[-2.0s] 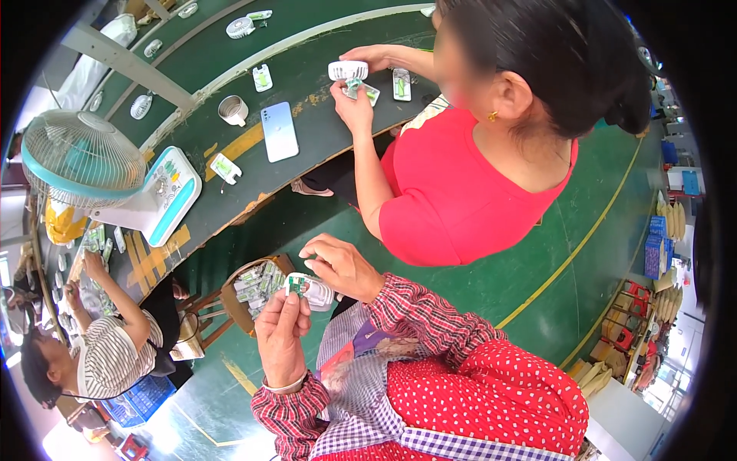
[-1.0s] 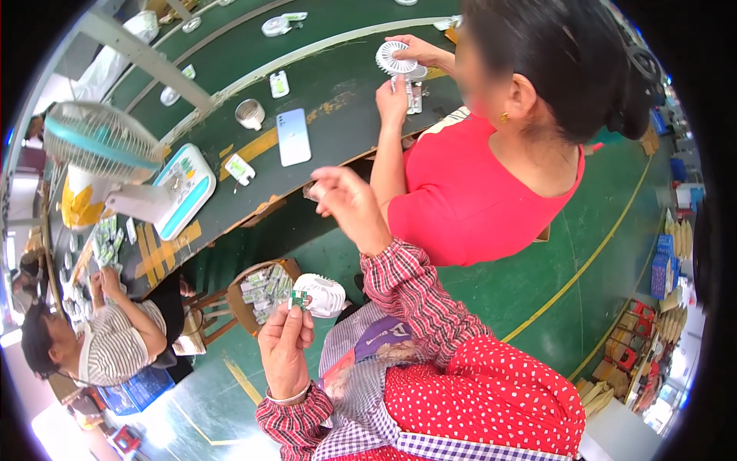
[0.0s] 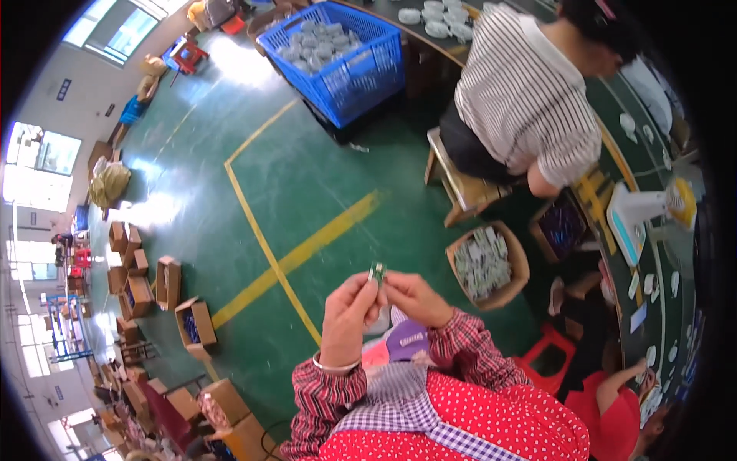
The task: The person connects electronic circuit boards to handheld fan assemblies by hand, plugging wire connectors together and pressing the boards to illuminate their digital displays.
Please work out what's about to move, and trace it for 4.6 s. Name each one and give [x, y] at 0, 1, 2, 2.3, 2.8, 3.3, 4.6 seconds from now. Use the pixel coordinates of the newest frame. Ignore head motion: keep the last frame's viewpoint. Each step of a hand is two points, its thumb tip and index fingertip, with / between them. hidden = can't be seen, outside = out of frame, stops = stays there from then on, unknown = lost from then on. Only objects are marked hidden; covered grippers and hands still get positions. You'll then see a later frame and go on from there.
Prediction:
white fan head with wired green circuit board: [378, 309] [313, 180] [425, 80] [427, 87] [413, 77] [428, 90] [455, 89]
white fan handle shell with green battery: hidden [477, 88] [477, 88] [477, 88] [458, 107] [476, 121] outside
left hand: [371, 282]/[382, 280] [296, 175]/[306, 173] [412, 72]/[416, 80] [416, 70]/[419, 79] [405, 66]/[407, 75] [413, 75]/[416, 79] [456, 76]/[460, 81]
right hand: [380, 286]/[378, 295] [412, 195]/[414, 193] [505, 155]/[522, 148] [508, 158]/[517, 154] [453, 136]/[455, 128] [445, 153]/[446, 154] [476, 82]/[471, 82]

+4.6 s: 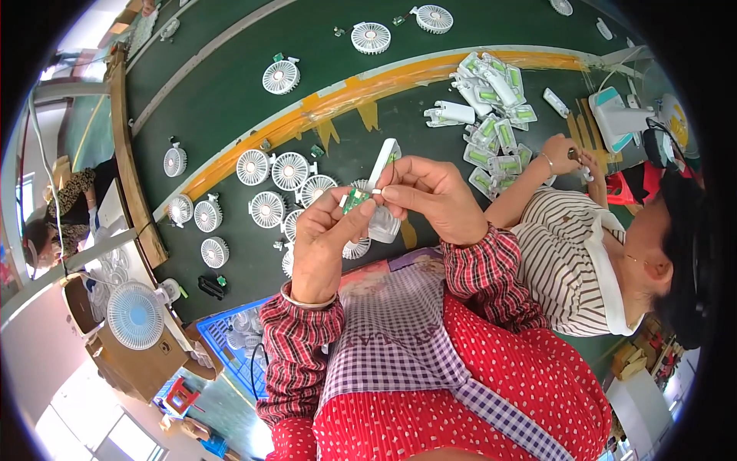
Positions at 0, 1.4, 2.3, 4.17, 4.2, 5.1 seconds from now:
white fan head with wired green circuit board: [379, 221] [363, 246] [354, 240] [372, 216] [372, 216] [381, 226]
white fan handle shell with green battery: [386, 161] [376, 202] [372, 194] [397, 236] [397, 236] [394, 226]
left hand: [367, 206]/[368, 193] [360, 220]/[365, 216] [344, 226]/[353, 213] [371, 250]/[368, 234] [372, 251]/[369, 234] [381, 250]/[373, 235]
right hand: [389, 189]/[382, 188] [382, 219]/[377, 214] [385, 215]/[383, 207] [397, 247]/[401, 239] [396, 247]/[401, 239] [403, 241]/[399, 242]

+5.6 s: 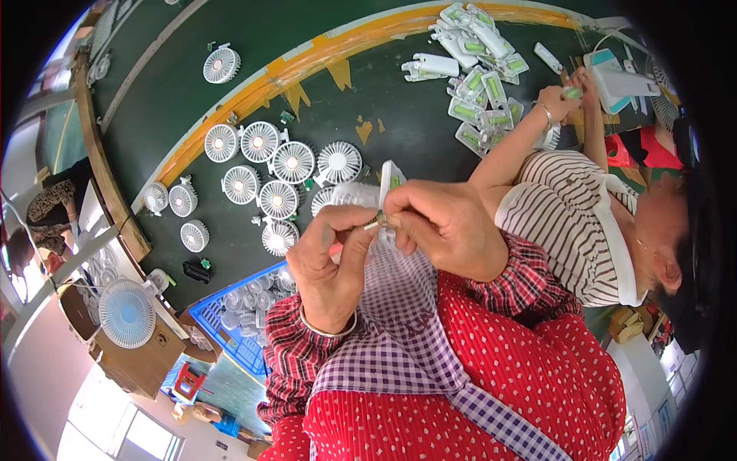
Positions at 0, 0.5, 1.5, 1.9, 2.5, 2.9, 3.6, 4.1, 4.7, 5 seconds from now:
white fan head with wired green circuit board: [355, 198] [326, 191] outside stops
white fan handle shell with green battery: [391, 187] [361, 135] outside stops
white fan head with wired green circuit board: [221, 66] [221, 66] [221, 66] [198, 64] [212, 69] [285, 127] [368, 124] [368, 124] [367, 189] [372, 165]
left hand: [369, 228]/[367, 217] [344, 176]/[336, 152] [243, 115]/[245, 110] [223, 114]/[232, 111] [225, 107]/[230, 105] [280, 119]/[275, 94] [323, 178]/[325, 170] [355, 169]/[354, 153] [374, 184]/[376, 166] [364, 169]/[366, 155]
right hand: [399, 214]/[395, 217] [359, 170]/[360, 160] [253, 11]/outside [251, 52]/[259, 54] [264, 73]/[265, 67] [284, 101]/[293, 106] [387, 193]/[388, 171] [379, 165]/[381, 160] [381, 162]/[381, 165] [454, 81]/[456, 81]

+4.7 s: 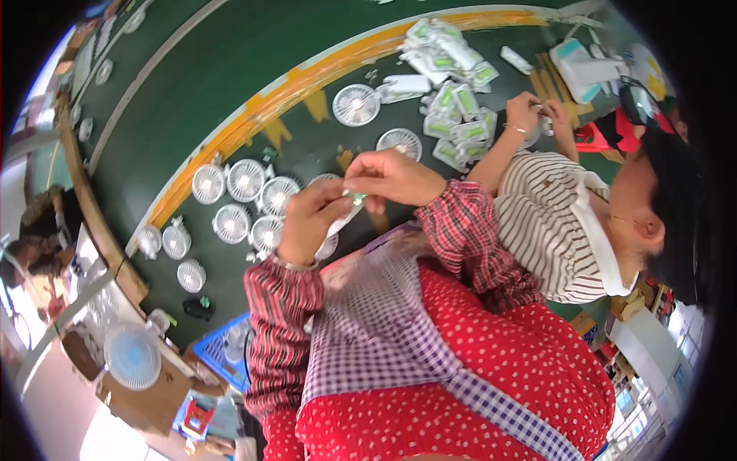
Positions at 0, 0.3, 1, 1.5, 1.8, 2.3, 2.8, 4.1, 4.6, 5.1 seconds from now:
white fan head with wired green circuit board: [340, 210] [341, 187] [324, 188] [318, 192] [326, 202] [321, 231] [339, 278] [311, 265] [304, 271] [304, 257]
white fan handle shell with green battery: [408, 84] [408, 84] [408, 84] [406, 89] [343, 136] [328, 183] hidden [328, 178] [329, 241] [333, 231]
left hand: [345, 204]/[346, 187] [335, 192]/[335, 178] [310, 200]/[307, 186] [308, 200]/[305, 187] [312, 203]/[305, 171] [318, 243]/[313, 203] [329, 278]/[336, 255] [307, 264]/[309, 243] [308, 264]/[310, 250] [307, 263]/[305, 244]
right hand: [350, 182]/[350, 185] [413, 94]/[414, 94] [372, 66]/[372, 52] [390, 86]/[395, 75] [356, 152]/[349, 133] [356, 214]/[342, 199] [343, 244]/[313, 234] [338, 239]/[321, 229] [333, 253]/[327, 239] [338, 253]/[335, 245]

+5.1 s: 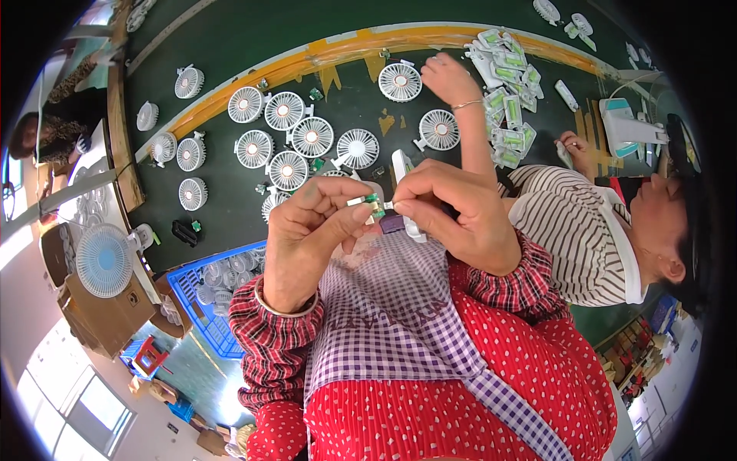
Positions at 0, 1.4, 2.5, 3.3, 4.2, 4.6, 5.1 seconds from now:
white fan head with wired green circuit board: [366, 203] [376, 187] [366, 192] [386, 188] [379, 179] [391, 179] [369, 27]
white fan handle shell with green battery: [405, 184] [419, 166] [423, 172] [419, 171] [417, 190] [432, 163] [400, 31]
left hand: [368, 209]/[370, 189] [375, 224]/[380, 203] [380, 227]/[384, 212] [388, 226]/[389, 207] [390, 217]/[386, 198] [395, 204]/[395, 188] [378, 54]/[373, 38]
right hand: [406, 208]/[406, 198] [414, 219]/[414, 207] [417, 233]/[421, 219] [420, 225]/[420, 211] [421, 212]/[425, 203] [419, 197]/[420, 189] [395, 75]/[384, 31]

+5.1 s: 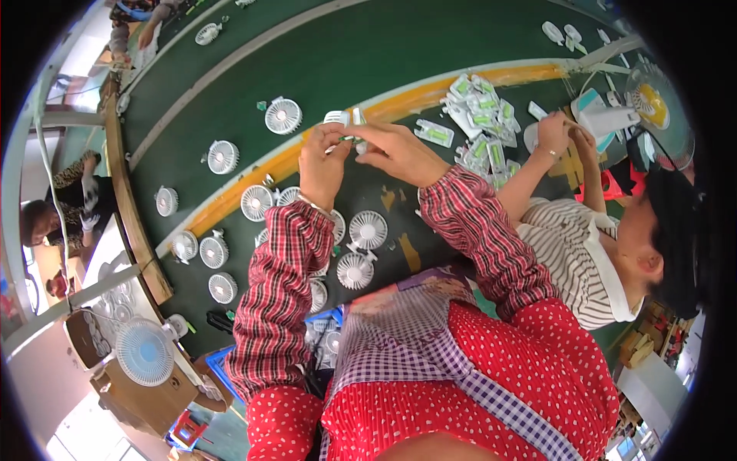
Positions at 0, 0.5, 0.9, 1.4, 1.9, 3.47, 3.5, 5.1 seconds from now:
white fan head with wired green circuit board: [336, 122] [404, 50] [418, 48] stops
white fan handle shell with green battery: [359, 122] [431, 57] [440, 69] stops
white fan head with wired green circuit board: [282, 115] [282, 115] [282, 115] [263, 63] [381, 145] [325, 213] [324, 213] [363, 289]
white fan handle shell with green battery: [434, 133] [434, 133] [434, 133] [434, 133] [434, 133] [379, 226] [380, 228] [398, 266]
left hand: [349, 142]/[343, 128] [328, 102]/[316, 92] [291, 64]/[292, 62] [255, 58]/[254, 69] [388, 154]/[384, 143] [364, 246]/[357, 228] [363, 247]/[357, 230] [343, 276]/[350, 260]
right hand: [364, 160]/[347, 126] [429, 52]/[424, 37] [326, 27]/[341, 15] [271, 80]/[282, 60] [452, 134]/[455, 129] [380, 237]/[371, 221] [380, 236]/[371, 220] [380, 266]/[381, 260]

